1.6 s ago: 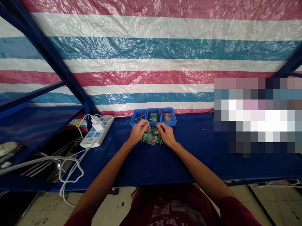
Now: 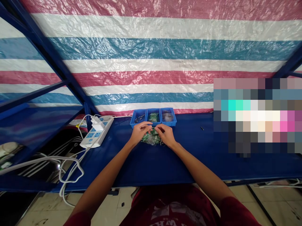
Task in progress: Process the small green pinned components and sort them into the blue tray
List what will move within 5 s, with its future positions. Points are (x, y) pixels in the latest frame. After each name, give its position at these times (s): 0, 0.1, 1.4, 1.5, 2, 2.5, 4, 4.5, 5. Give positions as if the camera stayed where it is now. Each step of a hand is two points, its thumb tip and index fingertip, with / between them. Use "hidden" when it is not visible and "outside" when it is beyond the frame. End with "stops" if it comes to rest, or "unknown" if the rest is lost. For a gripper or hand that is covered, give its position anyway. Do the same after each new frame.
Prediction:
small bag of green parts: hidden hidden hidden hidden hidden hidden (144, 135) (153, 127) (154, 126)
left hand: (152, 127)/(152, 125) (152, 127)/(152, 127) (152, 127)/(152, 126) (152, 126)/(152, 126) (151, 126)/(153, 124) (151, 126)/(151, 123) (143, 133)/(143, 131) (148, 125)/(149, 124) (152, 127)/(151, 125)

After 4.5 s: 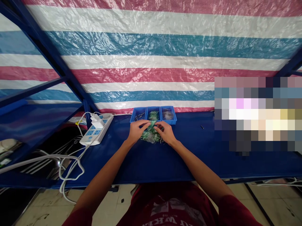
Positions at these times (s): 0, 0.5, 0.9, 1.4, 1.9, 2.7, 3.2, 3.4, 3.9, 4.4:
small bag of green parts: (152, 125) (154, 124) (153, 126) (153, 124) (154, 123) (154, 124) (154, 127) (151, 116) (154, 115) (153, 115)
left hand: (148, 123)/(149, 123) (152, 125)/(151, 123) (153, 126)/(152, 125) (152, 125)/(150, 124) (154, 127)/(152, 118) (151, 124)/(150, 120) (153, 126)/(151, 130) (149, 116)/(149, 118) (153, 117)/(153, 117) (144, 146)/(146, 129)
right hand: (155, 126)/(154, 125) (155, 126)/(158, 131) (156, 125)/(157, 127) (155, 126)/(156, 126) (157, 125)/(155, 119) (160, 122)/(158, 117) (158, 124)/(156, 125) (162, 121)/(159, 122) (161, 122)/(159, 124) (156, 148)/(155, 128)

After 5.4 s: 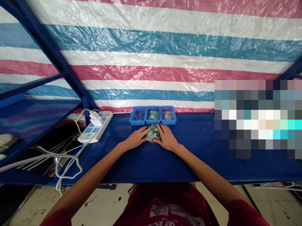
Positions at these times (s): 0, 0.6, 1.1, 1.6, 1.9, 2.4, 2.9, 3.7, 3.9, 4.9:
small clear plastic bag: hidden hidden (153, 125) (148, 119) (152, 120) (164, 118) (167, 115) (167, 115) (167, 115) hidden
thin metal pin component: hidden hidden hidden hidden hidden hidden hidden (128, 135) (128, 135) (138, 141)
left hand: (148, 138)/(151, 128) (148, 138)/(151, 128) (153, 126)/(157, 123) (147, 117)/(149, 116) (146, 121)/(148, 120) (144, 121)/(146, 121) (135, 131)/(132, 131) (126, 134)/(123, 132) (127, 136)/(128, 134) (139, 142)/(138, 145)
right hand: (152, 140)/(157, 125) (156, 139)/(159, 133) (156, 141)/(159, 135) (154, 127)/(155, 124) (157, 117)/(155, 117) (159, 120)/(160, 121) (157, 124)/(156, 127) (157, 125)/(155, 129) stops

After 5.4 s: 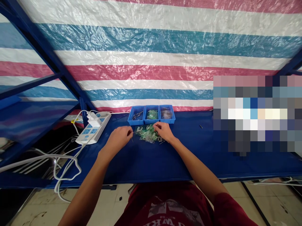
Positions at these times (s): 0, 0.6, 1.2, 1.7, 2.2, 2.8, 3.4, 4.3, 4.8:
thin metal pin component: (133, 132) (150, 122) stops
left hand: (132, 133)/(132, 136) (148, 122)/(148, 124) (148, 123)/(148, 124) (149, 124)/(149, 125) (148, 123)/(148, 124) (151, 124)/(150, 123) (150, 123)/(150, 121) (148, 123)/(149, 121) (149, 124)/(150, 124)
right hand: (154, 126)/(153, 129) (155, 123)/(154, 123) (155, 123)/(154, 125) (154, 123)/(155, 128) (153, 124)/(152, 124) (152, 125)/(152, 130) (157, 122)/(153, 125) (154, 125)/(152, 127) (155, 123)/(153, 122)

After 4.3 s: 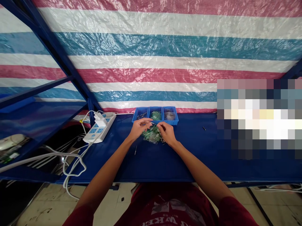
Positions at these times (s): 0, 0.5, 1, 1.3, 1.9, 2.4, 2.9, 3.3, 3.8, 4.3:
thin metal pin component: (154, 124) (155, 123) (154, 125) (155, 126) (141, 116) hidden hidden hidden hidden hidden
thin metal pin component: (135, 150) (135, 150) (135, 150) (135, 150) (135, 150) (137, 148) (154, 123) stops
left hand: (152, 124)/(153, 122) (153, 124)/(153, 124) (153, 125)/(153, 123) (153, 126)/(154, 124) (141, 117)/(140, 118) (135, 147)/(135, 149) (154, 123)/(155, 123) (153, 123)/(154, 122) (154, 125)/(154, 124) (154, 125)/(153, 128)

